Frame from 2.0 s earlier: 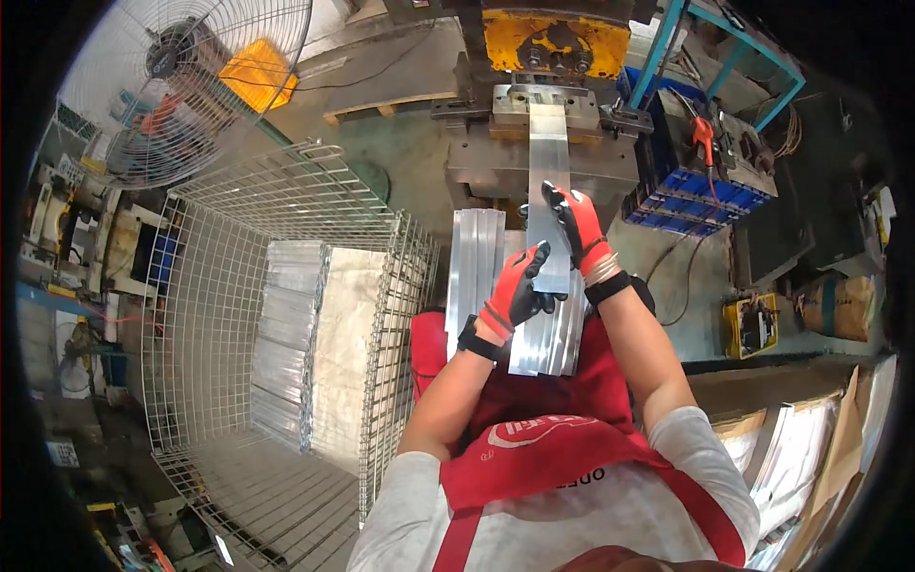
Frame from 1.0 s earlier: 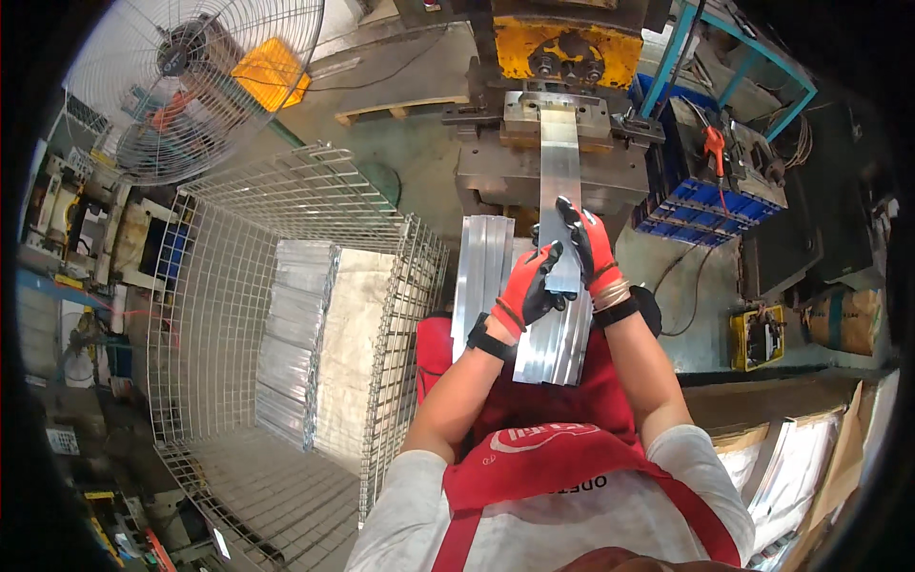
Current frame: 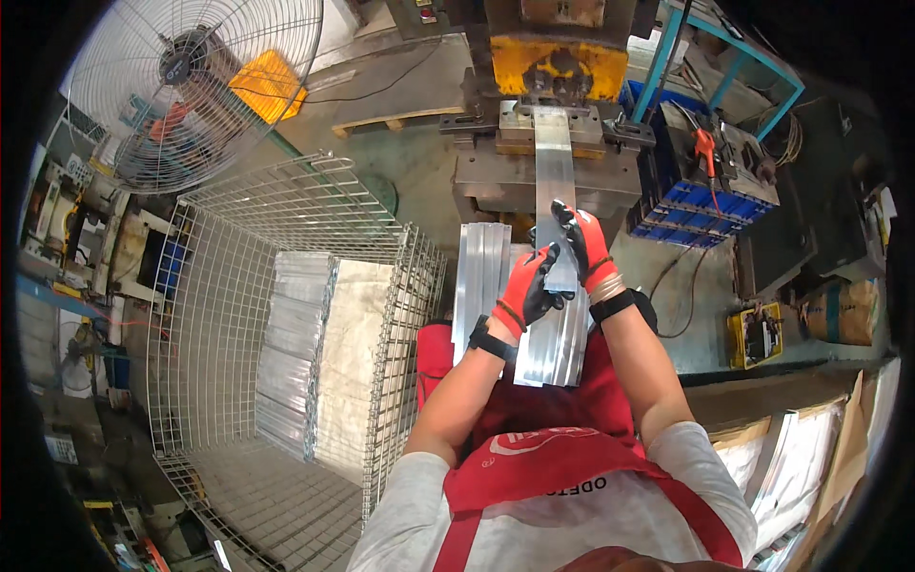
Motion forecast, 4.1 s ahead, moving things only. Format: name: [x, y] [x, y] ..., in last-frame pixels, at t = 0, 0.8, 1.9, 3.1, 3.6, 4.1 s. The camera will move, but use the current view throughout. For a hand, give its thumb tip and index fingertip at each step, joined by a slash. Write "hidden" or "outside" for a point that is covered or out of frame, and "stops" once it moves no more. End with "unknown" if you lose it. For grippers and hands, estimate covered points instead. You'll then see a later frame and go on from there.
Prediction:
flat silver metal strip: [555, 197] [551, 224] [556, 206] [554, 196] stops
left hand: [551, 244]/[567, 253] [527, 293]/[528, 291] [543, 255]/[565, 263] [548, 240]/[562, 250] stops
right hand: [560, 211]/[552, 213] [560, 228]/[590, 184] [561, 179]/[568, 193] [562, 197]/[554, 200] [561, 204]/[553, 212] [560, 201]/[563, 216]

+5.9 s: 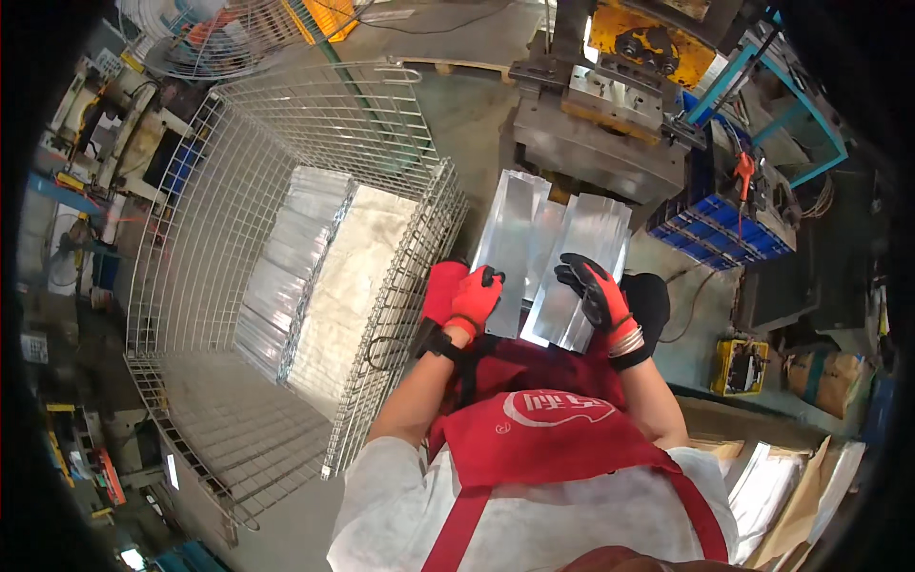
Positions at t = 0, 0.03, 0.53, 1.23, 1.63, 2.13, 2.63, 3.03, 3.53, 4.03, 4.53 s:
flat silver metal strip: [575, 267] [575, 267] [575, 267] [579, 267] [574, 266] [572, 248] [609, 208] [602, 180] [608, 169] stops
left hand: [500, 279]/[494, 282] [500, 277]/[492, 281] [508, 264]/[486, 256] [569, 312]/[550, 290] [571, 317]/[556, 295] [548, 292]/[542, 289] [562, 240]/[601, 260] [582, 232]/[599, 239] [590, 207]/[603, 221] stops
right hand: [583, 268]/[568, 257] [584, 268]/[570, 258] [611, 277]/[595, 268] [624, 279]/[609, 270] [623, 274]/[606, 266] [617, 265]/[606, 254] [628, 201]/[617, 197] [608, 171]/[610, 180] [607, 202]/[604, 182] [606, 181]/[605, 199] [608, 182]/[601, 194]

